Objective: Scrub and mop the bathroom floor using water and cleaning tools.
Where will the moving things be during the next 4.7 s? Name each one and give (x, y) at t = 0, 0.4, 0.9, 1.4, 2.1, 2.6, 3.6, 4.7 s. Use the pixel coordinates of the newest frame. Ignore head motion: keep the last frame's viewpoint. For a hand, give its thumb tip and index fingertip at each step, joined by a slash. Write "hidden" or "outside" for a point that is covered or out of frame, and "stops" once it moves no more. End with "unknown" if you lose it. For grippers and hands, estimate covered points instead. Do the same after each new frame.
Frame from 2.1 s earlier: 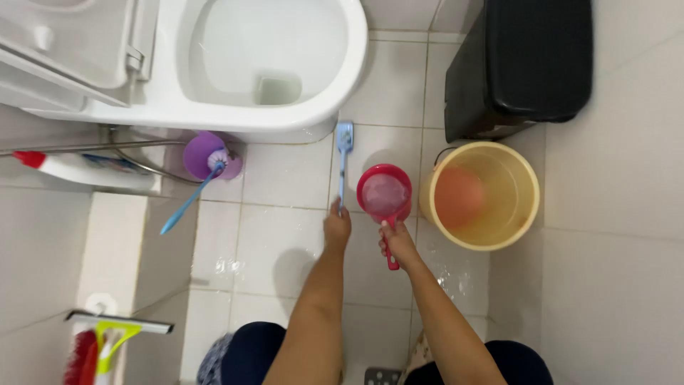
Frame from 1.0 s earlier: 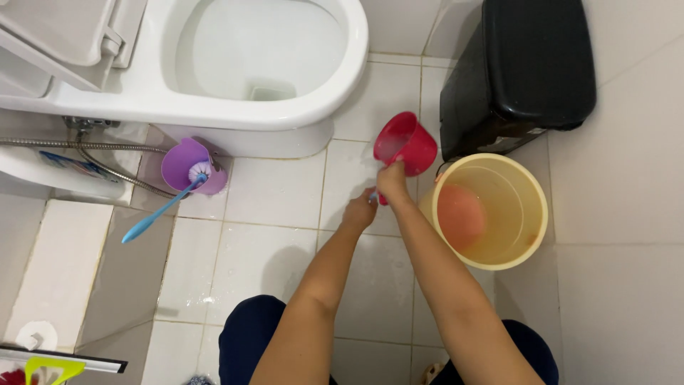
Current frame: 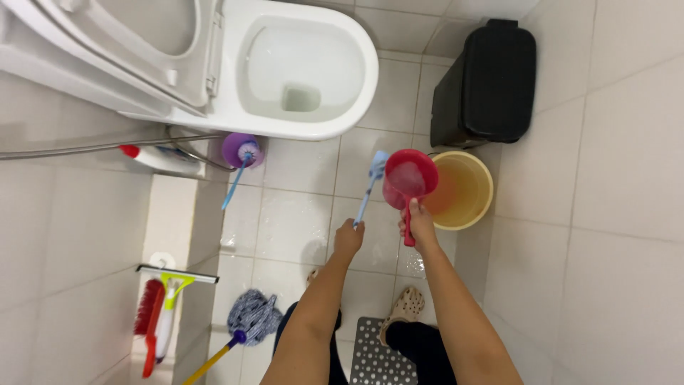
light blue long-handled scrub brush: (370, 188) (380, 196) (387, 160) (415, 125) (385, 110) (369, 111) (387, 121) (410, 155)
red plastic water dipper: (410, 182) (417, 206) (452, 182) (465, 134) (427, 92) (415, 94) (415, 115) (446, 198)
left hand: (362, 222)/(356, 223) (369, 253)/(362, 240) (375, 219)/(368, 210) (417, 175)/(410, 177) (384, 135)/(386, 145) (368, 139)/(369, 148) (375, 148)/(373, 155) (413, 200)/(408, 203)
right hand: (414, 197)/(407, 208) (407, 232)/(414, 237) (444, 208)/(449, 215) (462, 162)/(463, 167) (430, 118)/(428, 124) (411, 115)/(410, 117) (412, 133)/(412, 137) (432, 223)/(434, 225)

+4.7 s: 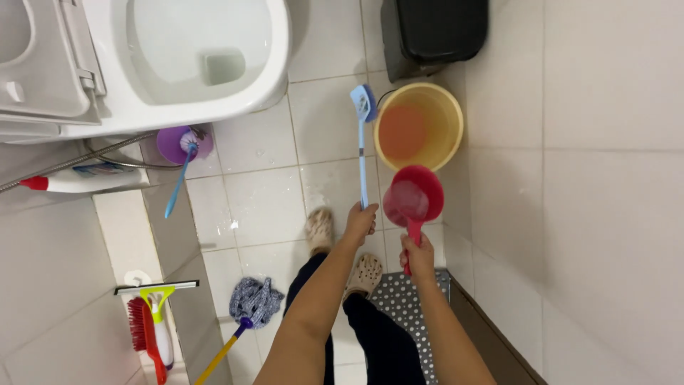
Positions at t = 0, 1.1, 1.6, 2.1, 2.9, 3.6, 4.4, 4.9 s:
light blue long-handled scrub brush: (361, 150) (318, 138) (227, 242) outside outside outside outside outside
red plastic water dipper: (414, 199) (413, 226) (392, 244) (337, 276) outside hidden hidden hidden
yellow plastic bucket: (418, 127) (390, 160) (290, 269) outside outside outside outside outside
left hand: (377, 205)/(373, 209) (364, 174)/(355, 173) (297, 279)/(288, 272) outside outside outside outside outside
right hand: (403, 236)/(406, 234) (401, 257)/(404, 253) (389, 281)/(396, 279) (350, 320)/(353, 298) outside outside outside outside

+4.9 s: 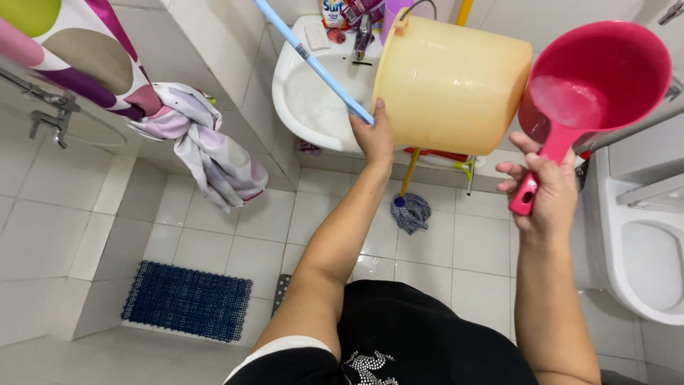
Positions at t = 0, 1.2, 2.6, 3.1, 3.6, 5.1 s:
light blue long-handled scrub brush: (302, 51) (554, 124) (594, 163) (530, 160) (518, 161) (575, 218)
red plastic water dipper: (593, 88) outside (607, 270) (554, 239) (535, 213) (626, 270)
yellow plastic bucket: (451, 86) (552, 191) (551, 216) (516, 201) (511, 179) (508, 168)
left hand: (380, 99)/(370, 105) (546, 187)/(535, 178) (547, 210)/(548, 202) (507, 194)/(505, 191) (496, 193)/(490, 196) (539, 236)/(536, 225)
right hand: (535, 158)/(549, 127) (647, 230)/(656, 226) (567, 249)/(573, 251) (527, 221)/(533, 225) (517, 200)/(521, 202) (599, 282)/(598, 284)

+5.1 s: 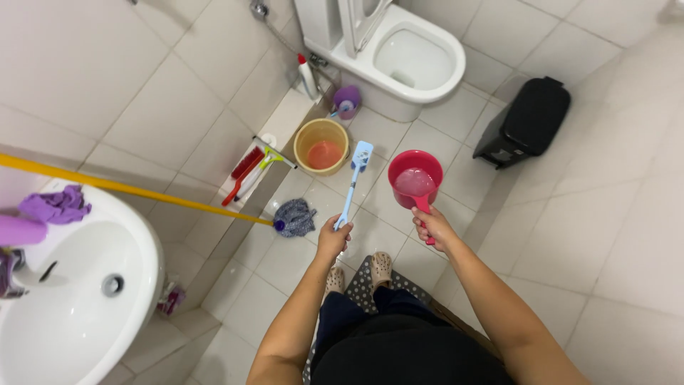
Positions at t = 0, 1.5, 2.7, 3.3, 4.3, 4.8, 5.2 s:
light blue long-handled scrub brush: (354, 184) (375, 199) (402, 172) (372, 197) (425, 171) (433, 157) (434, 156)
red plastic water dipper: (415, 181) (417, 177) (439, 177) (433, 206) (456, 179) (464, 158) (460, 151)
left hand: (351, 225)/(345, 216) (369, 218)/(363, 213) (388, 184)/(385, 180) (371, 218)/(367, 214) (417, 194)/(411, 193) (425, 172)/(418, 173) (422, 168)/(420, 169)
right hand: (414, 209)/(417, 208) (403, 198)/(406, 197) (420, 188)/(424, 188) (419, 217)/(421, 219) (451, 194)/(450, 196) (458, 169)/(457, 170) (448, 164)/(453, 161)

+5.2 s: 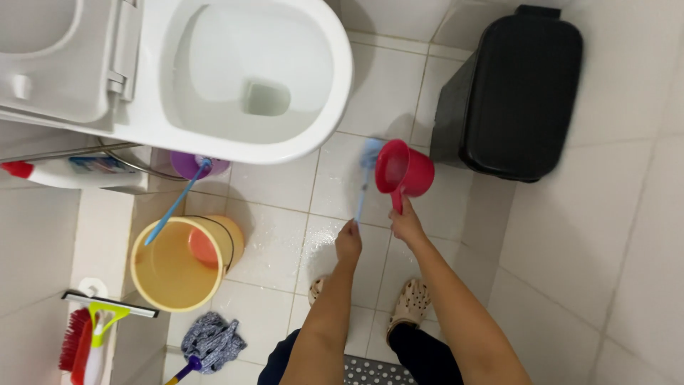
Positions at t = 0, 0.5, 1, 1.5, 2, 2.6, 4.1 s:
light blue long-handled scrub brush: (364, 184) (348, 140) (397, 113) (373, 215) (343, 208) (360, 234) (583, 336)
red plastic water dipper: (403, 171) (412, 117) (418, 126) (420, 189) (425, 206) (488, 238) outside
left hand: (352, 221)/(351, 217) (349, 176)/(350, 176) (382, 132)/(382, 131) (344, 242)/(343, 240) (316, 258)/(317, 255) (315, 345)/(306, 316) outside/(452, 348)
right hand: (391, 211)/(399, 192) (390, 157)/(401, 140) (399, 175)/(408, 156) (398, 233)/(410, 216) (403, 260)/(417, 240) (493, 310)/(471, 297) outside

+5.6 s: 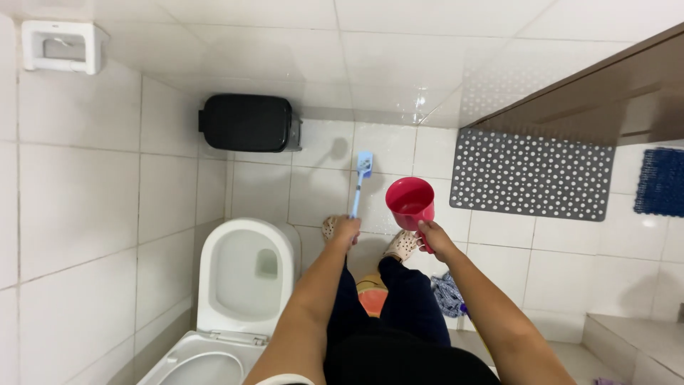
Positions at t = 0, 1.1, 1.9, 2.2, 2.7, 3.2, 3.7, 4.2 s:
light blue long-handled scrub brush: (359, 186) (377, 142) (420, 128) (469, 167) (536, 204) (546, 222) (529, 219) (556, 294)
red plastic water dipper: (410, 204) (424, 152) (488, 164) (525, 185) (585, 235) (601, 258) (563, 286) (556, 370)
left hand: (362, 218)/(361, 221) (377, 169)/(370, 166) (413, 156)/(408, 151) (458, 195)/(453, 189) (515, 224)/(508, 216) (530, 251)/(521, 242) (509, 243)/(503, 232) (513, 292)/(512, 282)
right hand: (420, 220)/(415, 224) (422, 165)/(419, 168) (480, 180)/(476, 182) (516, 202)/(510, 201) (574, 249)/(565, 249) (591, 274)/(580, 272) (550, 298)/(540, 296) (539, 376)/(525, 366)

